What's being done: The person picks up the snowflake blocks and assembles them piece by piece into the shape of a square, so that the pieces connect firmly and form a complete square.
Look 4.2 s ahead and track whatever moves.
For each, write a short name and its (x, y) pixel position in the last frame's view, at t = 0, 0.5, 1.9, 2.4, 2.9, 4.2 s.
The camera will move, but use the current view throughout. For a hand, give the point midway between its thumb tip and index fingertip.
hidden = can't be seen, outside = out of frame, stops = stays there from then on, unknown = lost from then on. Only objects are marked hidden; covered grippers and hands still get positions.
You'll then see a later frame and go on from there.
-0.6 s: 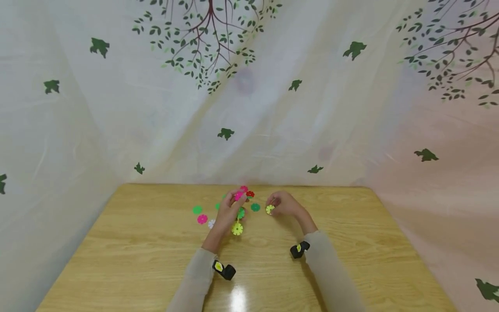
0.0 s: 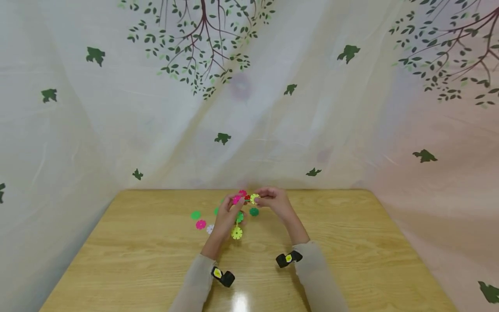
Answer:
yellow snowflake block: (254, 198) (252, 201) (251, 200) (251, 200) (249, 200) (245, 203)

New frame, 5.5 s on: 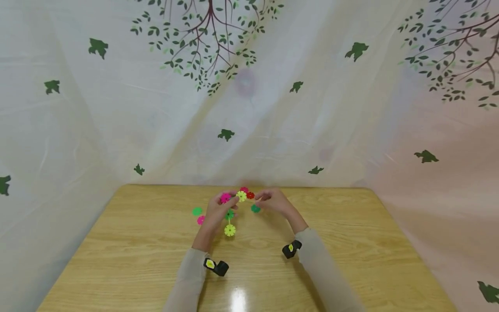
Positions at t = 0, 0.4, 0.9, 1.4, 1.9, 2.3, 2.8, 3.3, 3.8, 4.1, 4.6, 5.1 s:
multicolored snowflake block assembly: (230, 214) (231, 215) (232, 216) (231, 216) (232, 216) (232, 216) (235, 214) (236, 215) (239, 213) stops
yellow snowflake block: (242, 196) (243, 197) (244, 199) (243, 198) (243, 199) (244, 199) (247, 198) (249, 198) (253, 196) stops
dark green snowflake block: (256, 208) (256, 208) (255, 208) (258, 210) (262, 211) (262, 212) (259, 197) (259, 194) stops
left hand: (239, 196) (240, 197) (241, 197) (240, 197) (241, 198) (241, 198) (244, 196) (246, 197) (249, 195) stops
right hand: (257, 201) (255, 207) (256, 209) (259, 211) (262, 212) (263, 210) (260, 195) (259, 193) stops

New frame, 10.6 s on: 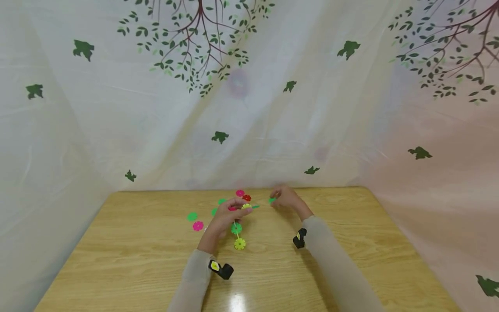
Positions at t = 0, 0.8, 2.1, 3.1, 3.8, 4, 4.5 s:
light green snowflake block: (271, 201) (272, 212) (264, 208) (259, 200) stops
right hand: (272, 201) (273, 213) (264, 206) (260, 198) stops

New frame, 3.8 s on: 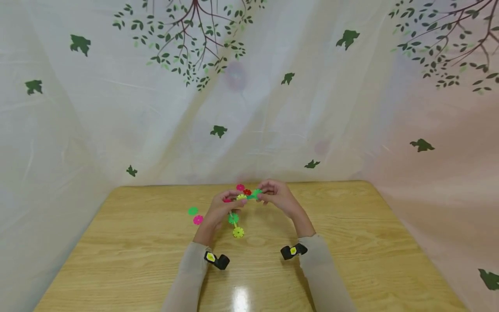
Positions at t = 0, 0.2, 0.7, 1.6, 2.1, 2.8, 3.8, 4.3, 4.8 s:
yellow snowflake block: (242, 198) (241, 197) (243, 198) (240, 197) (242, 196) (240, 199) (234, 205) stops
dark green snowflake block: (250, 198) (250, 197) (251, 197) (249, 197) (249, 196) hidden (236, 197) stops
light green snowflake block: (257, 194) (256, 194) (255, 193) (254, 194) (254, 191) (251, 192) (237, 189) (234, 191) (235, 193)
left hand: (245, 197) (245, 197) (247, 198) (246, 196) (247, 195) (247, 194) (237, 193) (235, 195) (235, 197)
right hand: (258, 193) (257, 192) (256, 191) (256, 191) (256, 189) (254, 188) (251, 183) (248, 189) (246, 195)

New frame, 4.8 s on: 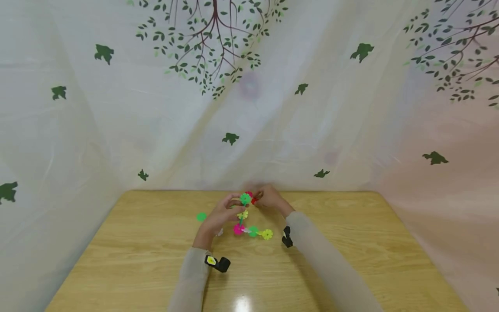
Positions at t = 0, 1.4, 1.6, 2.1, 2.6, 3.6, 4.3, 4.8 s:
multicolored snowflake block assembly: (243, 224) (248, 224) (249, 223) (252, 223) (255, 224) (249, 227) (248, 232) (245, 231)
yellow snowflake block: (243, 215) (248, 215) (249, 214) (252, 213) (255, 214) (247, 218) (247, 222) (244, 222)
dark green snowflake block: (245, 206) (249, 207) (250, 206) (252, 206) (255, 207) (248, 210) (248, 214) (244, 213)
light green snowflake block: (245, 199) (249, 200) (250, 198) (252, 198) (255, 199) (249, 202) (249, 206) (244, 206)
red snowflake block: (254, 200) (259, 199) (260, 198) (263, 197) (265, 198) (258, 202) (257, 207) (253, 206)
left hand: (245, 203) (250, 203) (252, 202) (255, 201) (258, 202) (251, 206) (250, 211) (246, 211)

